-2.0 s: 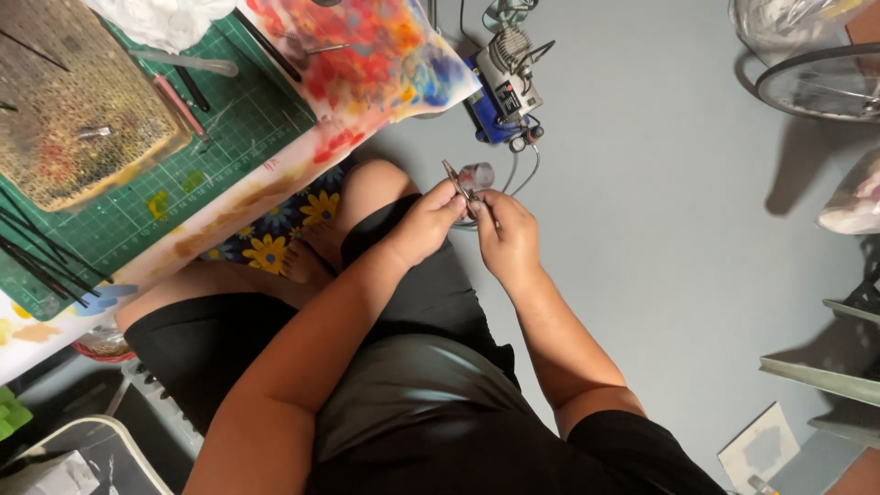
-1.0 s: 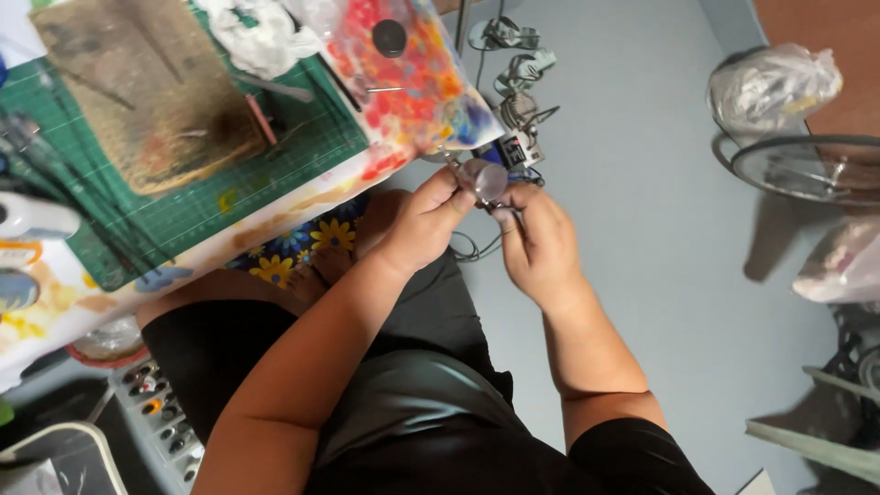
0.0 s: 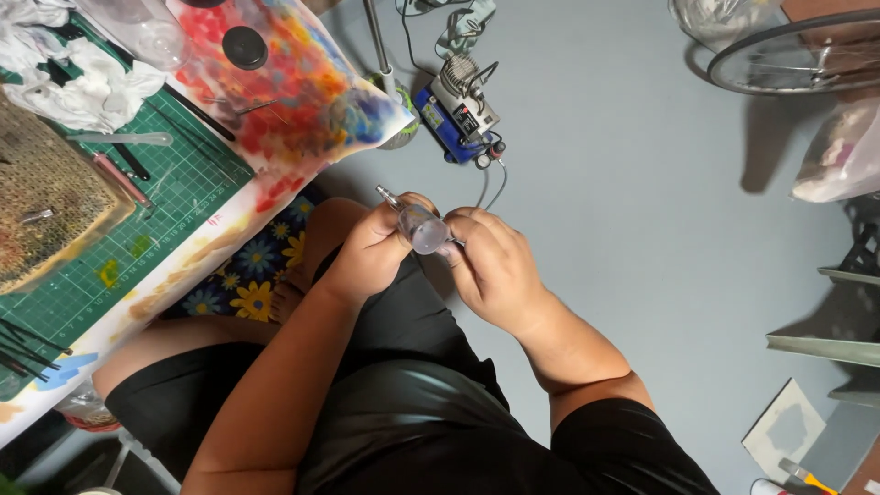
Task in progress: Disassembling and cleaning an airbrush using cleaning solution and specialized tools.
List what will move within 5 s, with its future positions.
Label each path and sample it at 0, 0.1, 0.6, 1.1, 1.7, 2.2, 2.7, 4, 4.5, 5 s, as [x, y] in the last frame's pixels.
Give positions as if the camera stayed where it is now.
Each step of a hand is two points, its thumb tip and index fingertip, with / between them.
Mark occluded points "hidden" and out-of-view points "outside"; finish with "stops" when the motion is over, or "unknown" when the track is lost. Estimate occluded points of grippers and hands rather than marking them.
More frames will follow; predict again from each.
silver airbrush with clear paint cup: [418, 224] [416, 224] [432, 236] [443, 233] [448, 236] [454, 230] [458, 206] [456, 201] stops
left hand: [425, 224]/[431, 233] [423, 224]/[430, 235] [440, 236]/[444, 248] [442, 235]/[453, 247] [448, 235]/[458, 240] [454, 231]/[464, 234] [459, 217]/[464, 227] [454, 213]/[462, 221] stops
right hand: [444, 244]/[443, 233] [440, 249]/[441, 237] [457, 262]/[459, 251] [461, 255]/[463, 250] [465, 258]/[470, 256] [462, 248]/[469, 254] [469, 220]/[467, 218] [463, 225]/[475, 208] stops

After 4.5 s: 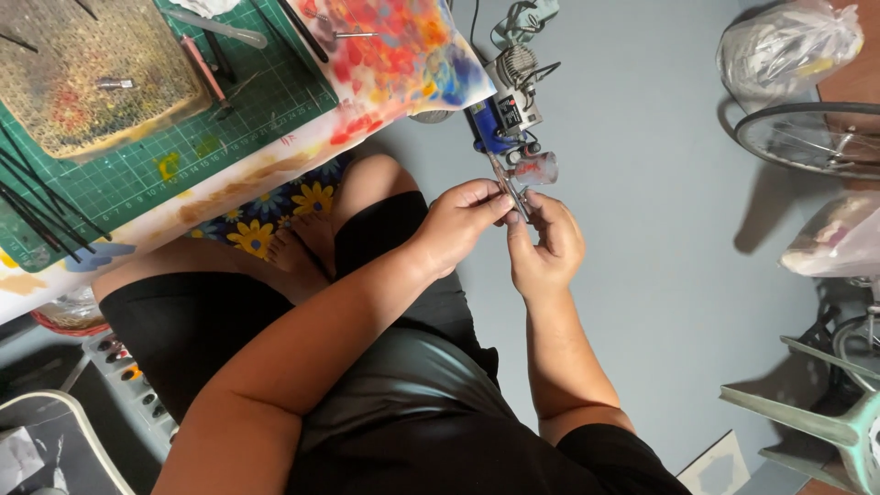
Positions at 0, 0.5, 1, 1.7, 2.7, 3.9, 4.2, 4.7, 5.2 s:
silver airbrush with clear paint cup: [517, 184] [514, 184] [515, 188] [512, 190] [510, 192] [505, 188] [492, 170] [480, 162] [485, 167]
left hand: [512, 196]/[516, 207] [509, 196]/[512, 207] [508, 201]/[512, 208] [503, 199]/[507, 207] [501, 201]/[507, 209] [506, 199]/[511, 201] [490, 182]/[496, 189] [480, 171]/[488, 177] [481, 177]/[488, 183]
right hand: [512, 210]/[529, 196] [510, 213]/[530, 196] [517, 207]/[522, 201] [518, 201]/[513, 210] [514, 201]/[513, 213] [509, 198]/[511, 210] [498, 184]/[503, 191] [486, 175]/[490, 178] [489, 180]/[495, 190]

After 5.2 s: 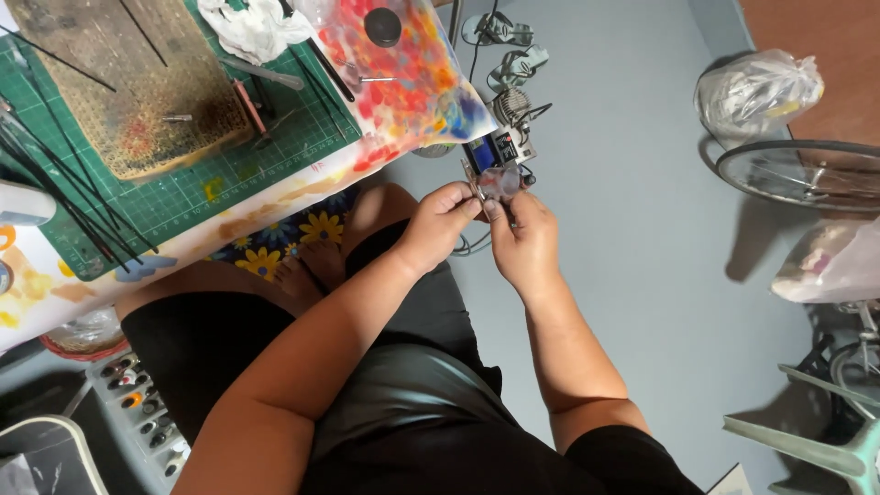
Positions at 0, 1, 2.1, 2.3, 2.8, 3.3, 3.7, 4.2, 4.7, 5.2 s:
silver airbrush with clear paint cup: [488, 190] [487, 192] [495, 191] [496, 191] [495, 193] [492, 192] [495, 192] [507, 176] [476, 158] [472, 154]
left hand: [484, 198]/[491, 204] [484, 199]/[492, 207] [497, 200]/[503, 206] [496, 203]/[504, 207] [494, 204]/[501, 207] [493, 202]/[499, 204] [495, 202]/[501, 208] [510, 196]/[513, 191] [482, 169]/[485, 175] [475, 167]/[478, 173]
right hand: [492, 202]/[497, 211] [483, 217]/[493, 201] [488, 214]/[504, 191] [493, 214]/[503, 195] [492, 217]/[510, 195] [490, 215]/[509, 193] [491, 215]/[508, 194] [513, 201]/[521, 177] [474, 171]/[489, 158] [471, 168]/[482, 158]

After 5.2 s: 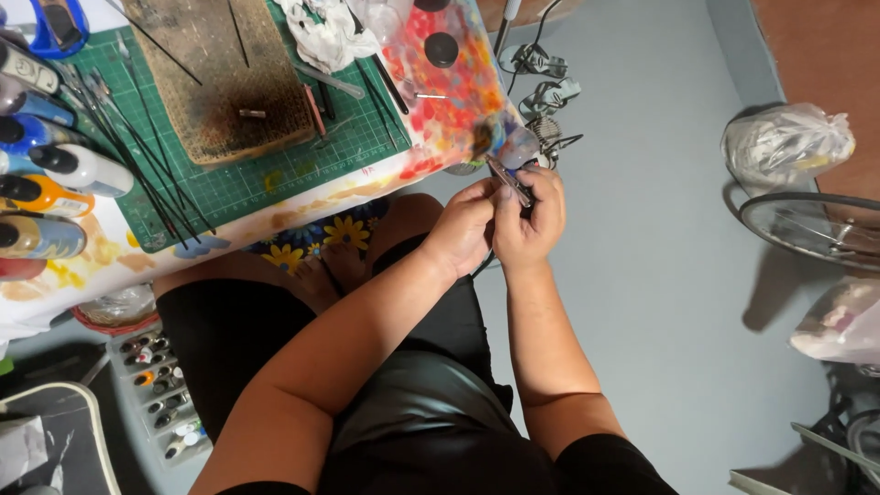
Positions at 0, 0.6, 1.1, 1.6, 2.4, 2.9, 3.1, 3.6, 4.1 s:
silver airbrush with clear paint cup: [512, 172] [502, 166] [506, 177] [511, 182] [515, 188] stops
left hand: [514, 185]/[515, 191] [505, 181]/[511, 188] [507, 195]/[515, 198] [514, 197]/[521, 200] [514, 204]/[520, 207] [516, 204]/[522, 209] [514, 208]/[520, 212] [517, 210]/[523, 211] [512, 211]/[512, 215]
right hand: [509, 185]/[521, 177] [521, 187]/[521, 182] [521, 189]/[521, 199] [523, 193]/[523, 203] [527, 201]/[528, 208] [526, 201]/[530, 208] [526, 206]/[528, 213] [525, 206]/[529, 217] [524, 212]/[525, 222]

